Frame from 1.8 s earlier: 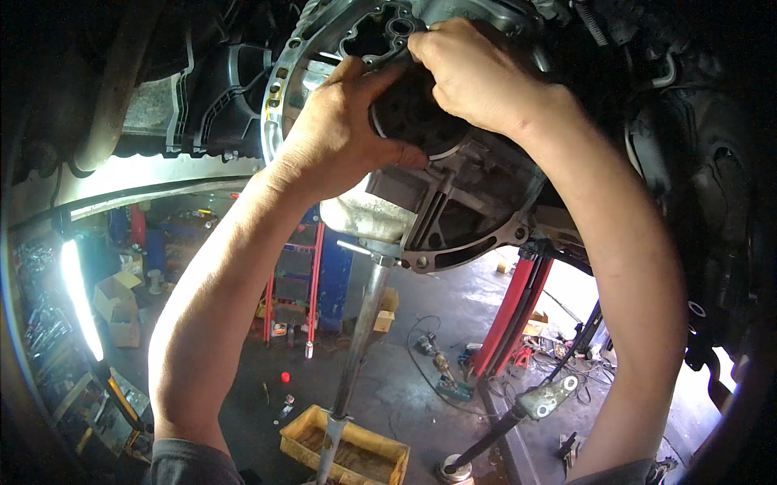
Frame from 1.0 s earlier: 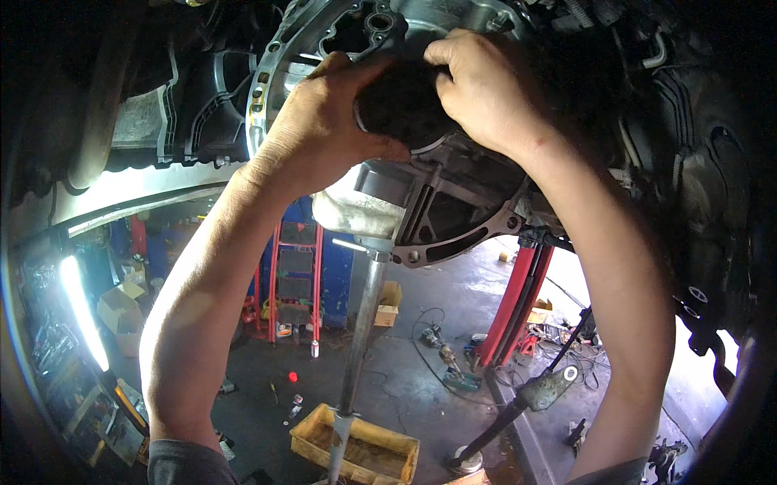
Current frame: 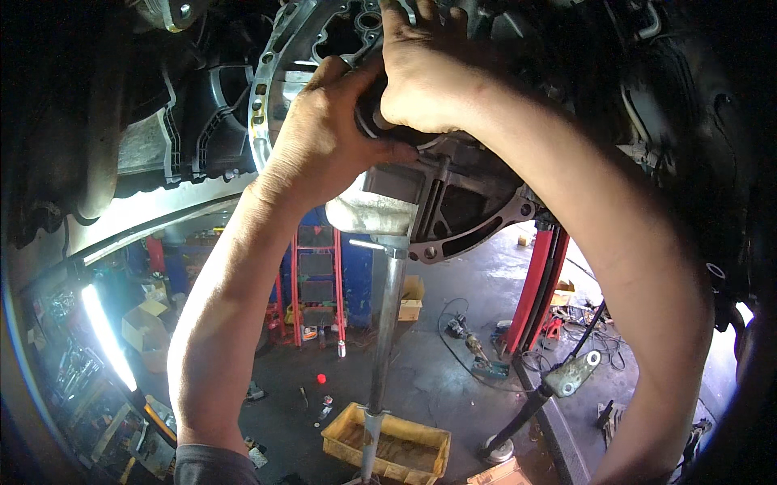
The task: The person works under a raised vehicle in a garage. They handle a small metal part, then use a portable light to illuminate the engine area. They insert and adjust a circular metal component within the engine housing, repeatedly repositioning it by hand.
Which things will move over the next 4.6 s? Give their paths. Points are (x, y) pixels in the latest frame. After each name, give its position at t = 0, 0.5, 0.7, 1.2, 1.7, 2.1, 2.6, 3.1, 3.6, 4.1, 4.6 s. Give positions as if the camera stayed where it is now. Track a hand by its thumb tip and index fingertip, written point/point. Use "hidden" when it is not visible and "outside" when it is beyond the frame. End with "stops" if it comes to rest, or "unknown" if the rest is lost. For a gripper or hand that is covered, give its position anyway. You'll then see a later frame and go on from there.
brown circular seal ring: (401, 107) (403, 108) (402, 109) (404, 110) (402, 111) (403, 110) (408, 106) (415, 99) (418, 98) (430, 96) (441, 90)
left hand: (400, 154)/(391, 63) (403, 150)/(383, 84) (404, 151)/(382, 85) (407, 152)/(378, 73) (409, 153)/(388, 89) (411, 152)/(390, 90) (412, 145)/(395, 75) (418, 144)/(399, 58) (421, 142)/(400, 56) (423, 143)/(399, 65) (425, 136)/(399, 60)
right hand: (403, 82)/(403, 10) (404, 100)/(360, 15) (398, 99)/(339, 21) (374, 87)/(313, 41) (385, 86)/(307, 56) (386, 93)/(301, 62) (412, 83)/(331, 30) (438, 57)/(449, 41) (443, 65)/(454, 68) (454, 65)/(452, 51) (449, 55)/(449, 45)

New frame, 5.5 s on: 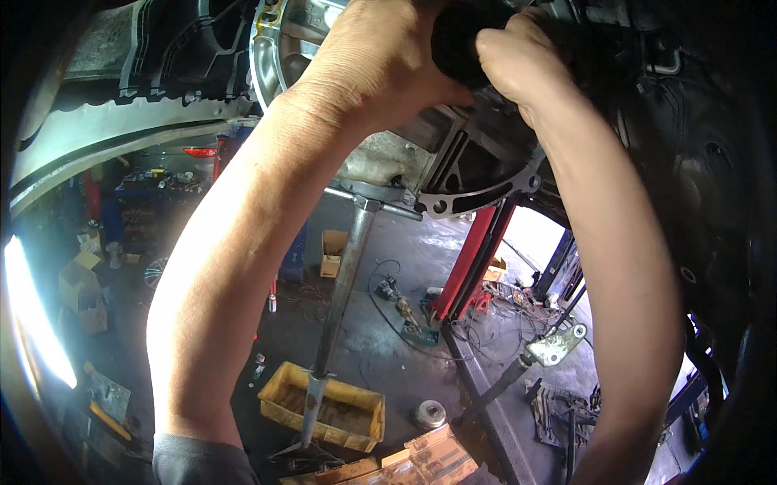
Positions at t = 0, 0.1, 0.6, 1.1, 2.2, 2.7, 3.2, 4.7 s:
brown circular seal ring: (472, 50) (473, 48) (467, 57) hidden (462, 49) (461, 55) (466, 45) (450, 45)
left hand: (461, 89)/(459, 17) (457, 87)/(455, 20) (470, 81)/(467, 14) (477, 83)/(482, 25) (446, 85)/(439, 18) (458, 97)/(444, 24) (455, 89)/outside (461, 95)/(409, 16)
right hand: (482, 41)/(504, 12) (479, 43)/(505, 14) (465, 49)/(504, 16) (464, 65)/(513, 24) (484, 23)/outside (454, 27)/outside (499, 40)/outside (491, 56)/(499, 65)

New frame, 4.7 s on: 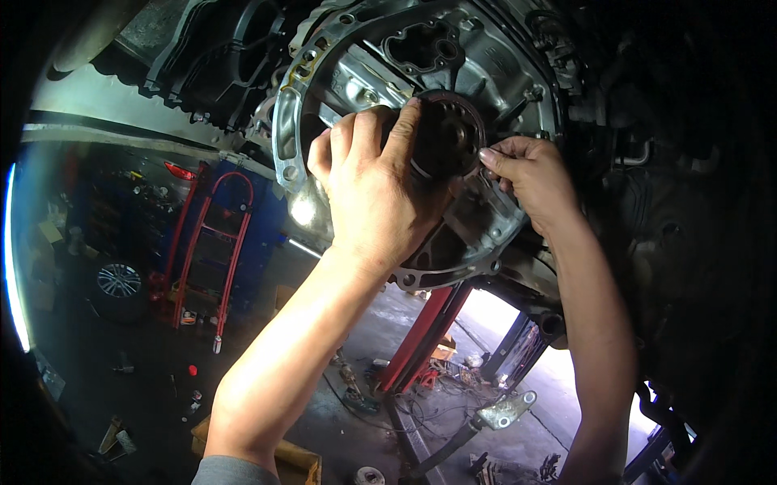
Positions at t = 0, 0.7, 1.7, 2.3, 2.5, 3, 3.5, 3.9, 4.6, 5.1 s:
brown circular seal ring: (444, 135) (447, 136) (443, 136) (446, 136) (442, 136) (435, 130) (430, 127) (426, 131) (436, 135) (441, 136)
left hand: (445, 182)/(419, 104) (440, 183)/(420, 101) (420, 155)/(400, 104) (351, 183)/(293, 131) (388, 116)/(327, 18) (440, 106)/(407, 59) (408, 101)/(381, 56) (413, 108)/(365, 32) (417, 165)/(455, 93) (413, 172)/(450, 94)
right hand: (477, 149)/(482, 158) (467, 98)/(495, 154) (434, 92)/(489, 148) (434, 91)/(493, 147) (430, 87)/(489, 144) (432, 91)/(438, 90) (420, 94)/(441, 89) (430, 87)/(441, 85) (468, 142)/(481, 145) (475, 159)/(475, 155)

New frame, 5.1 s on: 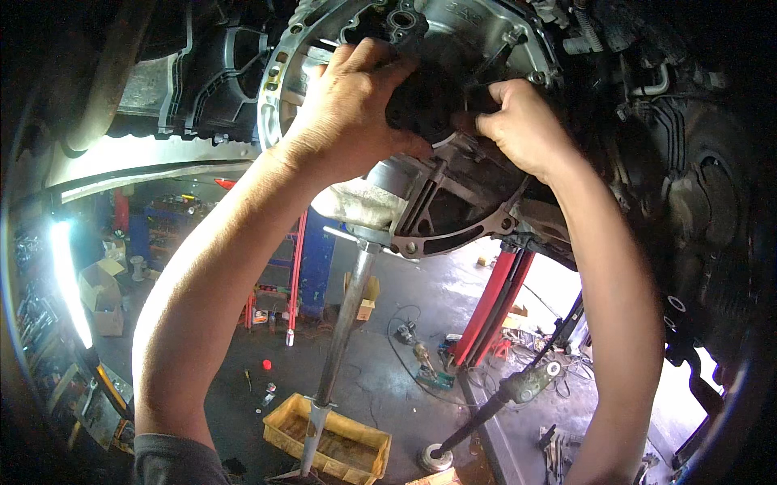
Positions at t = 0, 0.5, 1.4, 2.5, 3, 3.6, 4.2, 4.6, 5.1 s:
left hand: (406, 144)/(417, 61) (411, 138)/(416, 61) (415, 145)/(416, 68) (404, 142)/(417, 60) (379, 127)/(397, 52) (344, 249)/(278, 194) (334, 420)/(299, 384) (318, 451)/(287, 423) outside/(323, 463)
right hand: (472, 117)/(474, 114) (467, 106)/(481, 90) (366, 41)/outside (486, 22)/outside (485, 91)/(510, 56) (303, 29)/outside outside outside outside/(330, 446)

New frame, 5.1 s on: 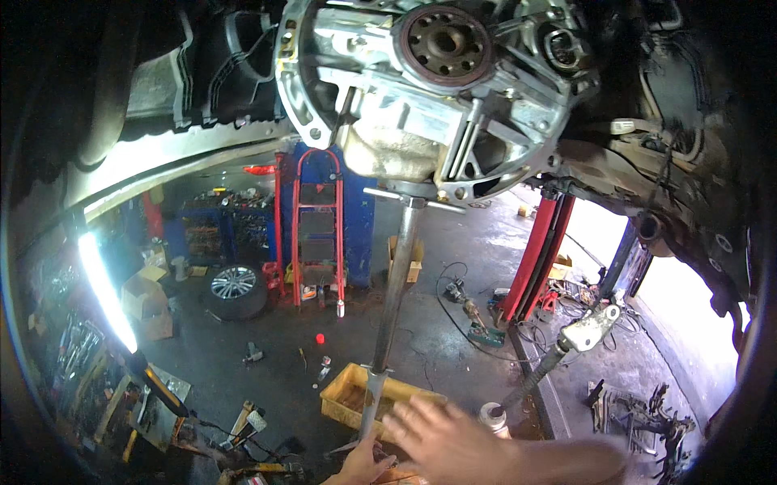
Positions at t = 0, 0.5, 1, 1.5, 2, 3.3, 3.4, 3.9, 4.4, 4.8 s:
left hand: (396, 456)/(382, 432) outside outside outside unknown
right hand: (402, 457)/(390, 413) (419, 473)/(410, 459) outside outside outside outside outside unknown

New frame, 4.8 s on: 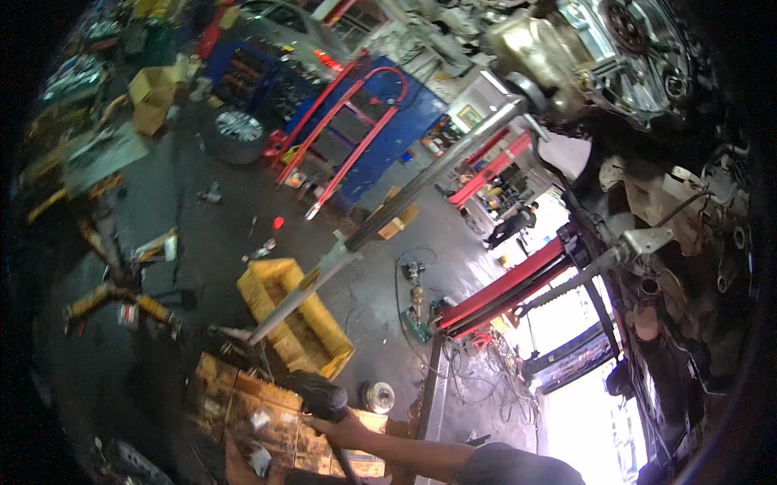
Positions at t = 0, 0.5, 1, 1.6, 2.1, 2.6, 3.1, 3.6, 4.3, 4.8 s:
brown circular seal ring: (624, 24) (624, 24) (620, 26) (615, 28) (599, 24) (611, 28) (622, 31) (616, 26) stops
black-handled sledgehammer: (330, 427) (413, 377) (388, 405) (648, 61) (582, 16) (585, 16) (608, 38) (657, 103) (648, 86) (655, 81)
left hand: (281, 459)/(228, 425) (505, 86)/(521, 54) (609, 24)/(637, 20) (597, 8)/(637, 22) outside/(604, 3) (580, 4)/(620, 17) (593, 10)/(625, 14) (598, 32)/outside (596, 33)/outside (596, 38)/outside
right hand: (302, 418)/(303, 412) (388, 409)/(388, 393) (349, 441)/(361, 418) (567, 61)/(590, 86) outside/(585, 19) outside/(583, 19) (599, 9)/(597, 15) unknown

